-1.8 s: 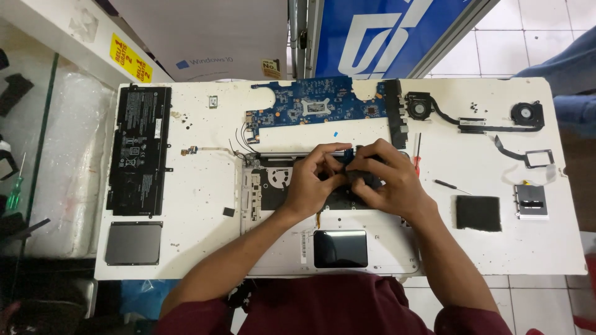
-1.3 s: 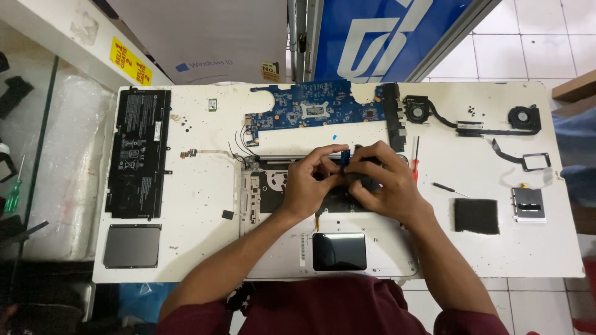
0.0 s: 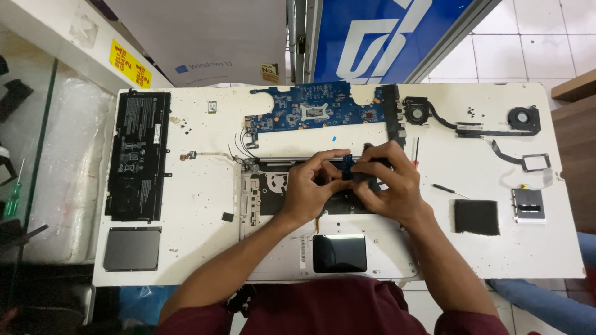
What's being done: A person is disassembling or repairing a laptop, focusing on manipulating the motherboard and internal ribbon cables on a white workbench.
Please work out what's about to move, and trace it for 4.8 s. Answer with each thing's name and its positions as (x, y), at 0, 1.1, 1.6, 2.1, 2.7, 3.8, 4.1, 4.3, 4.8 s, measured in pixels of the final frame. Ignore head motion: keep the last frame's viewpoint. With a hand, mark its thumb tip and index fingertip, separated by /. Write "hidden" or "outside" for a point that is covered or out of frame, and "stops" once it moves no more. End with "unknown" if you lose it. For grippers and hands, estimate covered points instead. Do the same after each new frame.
left hand: (352, 180)/(345, 151) (354, 186)/(347, 156) (353, 184)/(346, 157) (351, 179)/(344, 154) (355, 185)/(347, 155) (353, 183)/(346, 157) (354, 181)/(347, 161) (348, 180)/(345, 163) (348, 177)/(342, 154)
right hand: (357, 172)/(352, 172) (358, 171)/(350, 171) (355, 178)/(350, 180) (357, 179)/(350, 181) (369, 176)/(361, 179) (363, 163)/(353, 161) (367, 158)/(355, 156) (359, 166)/(349, 162) (355, 169)/(348, 166)

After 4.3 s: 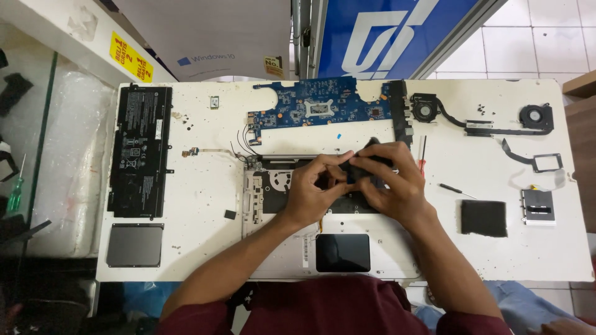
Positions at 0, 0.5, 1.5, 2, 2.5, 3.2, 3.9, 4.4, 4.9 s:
black foam sponge piece: (367, 165) (369, 168) (375, 159) (365, 165) (366, 171) (374, 162) (380, 158) (365, 164) (365, 163)
left hand: (353, 181)/(350, 164) (353, 178)/(347, 155) (360, 180)/(350, 148) (354, 178)/(347, 153) (354, 178)/(344, 153) (357, 180)/(347, 146) (361, 188)/(356, 153) (357, 182)/(351, 148) (357, 175)/(350, 148)
right hand: (364, 167)/(354, 164) (361, 171)/(353, 168) (376, 163)/(367, 161) (360, 167)/(350, 165) (362, 174)/(352, 173) (365, 170)/(358, 169) (377, 156)/(369, 156) (359, 168)/(352, 167) (358, 169)/(351, 166)

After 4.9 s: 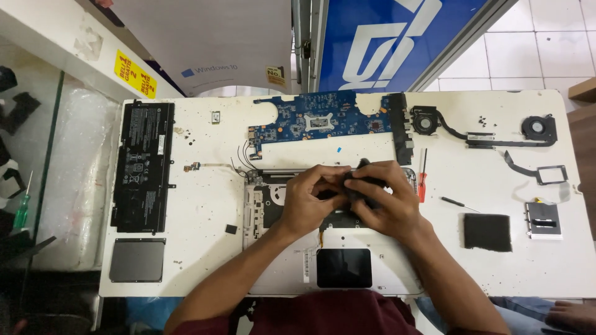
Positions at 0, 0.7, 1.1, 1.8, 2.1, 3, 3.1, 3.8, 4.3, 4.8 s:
black foam sponge piece: (362, 184) (366, 182) (366, 183) (369, 186) (365, 183) (364, 184) (373, 178) (373, 179) (368, 182) (368, 185)
right hand: (356, 189)/(348, 187) (356, 182)/(349, 182) (356, 182)/(350, 177) (362, 183)/(357, 181) (359, 180)/(355, 180) (362, 175)/(351, 180) (372, 167)/(360, 167) (372, 170)/(365, 172) (363, 174)/(358, 174) (361, 179)/(359, 176)

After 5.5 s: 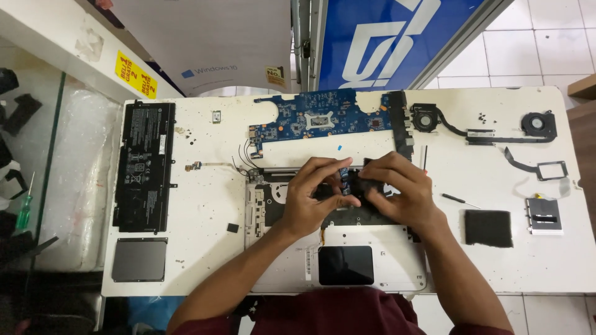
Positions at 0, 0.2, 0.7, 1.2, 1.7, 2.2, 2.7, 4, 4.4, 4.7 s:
black foam sponge piece: (371, 182) (364, 190) (369, 190) (369, 184) (370, 179) (374, 179) (370, 190) (366, 194) stops
right hand: (364, 177)/(360, 178) (357, 187)/(357, 189) (359, 186)/(359, 186) (369, 181)/(360, 181) (372, 175)/(362, 173) (375, 181)/(366, 182) (367, 190)/(363, 186) (358, 196)/(360, 191) (360, 195)/(362, 193) (359, 197)/(357, 193)

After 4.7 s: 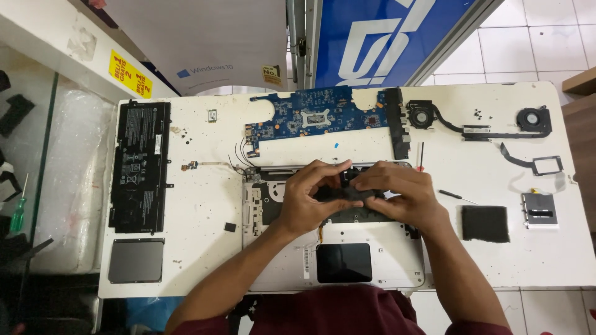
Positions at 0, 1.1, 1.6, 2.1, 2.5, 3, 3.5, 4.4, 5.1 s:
small blue circuit board: (346, 181) (347, 180) (346, 180) (345, 180) (330, 171) (306, 159) (301, 154) (327, 162) (331, 165)
black foam sponge piece: (362, 193) (365, 193) (372, 182) (363, 190) (382, 160) (368, 159) (345, 170) (360, 180) (357, 178)
left hand: (358, 202)/(346, 164) (359, 204)/(347, 164) (358, 203)/(347, 163) (356, 201)/(344, 159) (348, 189)/(331, 152) (320, 168)/(302, 144) (319, 165)/(297, 140) (335, 175)/(328, 145) (335, 174)/(334, 152)
right hand: (355, 193)/(354, 189) (358, 189)/(357, 189) (368, 181)/(371, 175) (354, 186)/(355, 186) (387, 163)/(386, 150) (370, 158)/(362, 154) (350, 173)/(344, 165) (360, 177)/(361, 170) (363, 168)/(350, 172)

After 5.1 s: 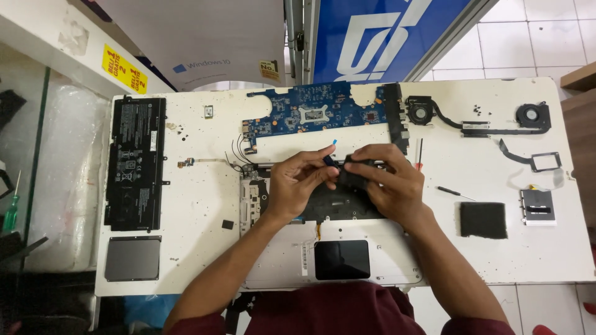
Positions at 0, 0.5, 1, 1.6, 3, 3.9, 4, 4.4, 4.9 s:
small blue circuit board: (330, 161) (327, 164) (337, 169) (337, 171) (341, 167) (337, 161) (335, 158) (322, 174) hidden
black foam sponge piece: (356, 175) (369, 159) (361, 172) (360, 171) (359, 169) (357, 168) (356, 165) (368, 159) (361, 172)
left hand: (334, 170)/(332, 148) (328, 167)/(319, 158) (332, 170)/(323, 167) (335, 172)/(324, 168) (346, 175)/(339, 184) (344, 173)/(336, 180) (339, 169)/(332, 174) (318, 157)/(324, 165) (338, 172)/(335, 185)
right hand: (362, 164)/(349, 168) (372, 153)/(365, 148) (359, 173)/(359, 166) (358, 171)/(355, 168) (354, 166)/(359, 163) (351, 163)/(350, 160) (350, 165)/(351, 157) (362, 160)/(360, 154) (348, 175)/(351, 153)

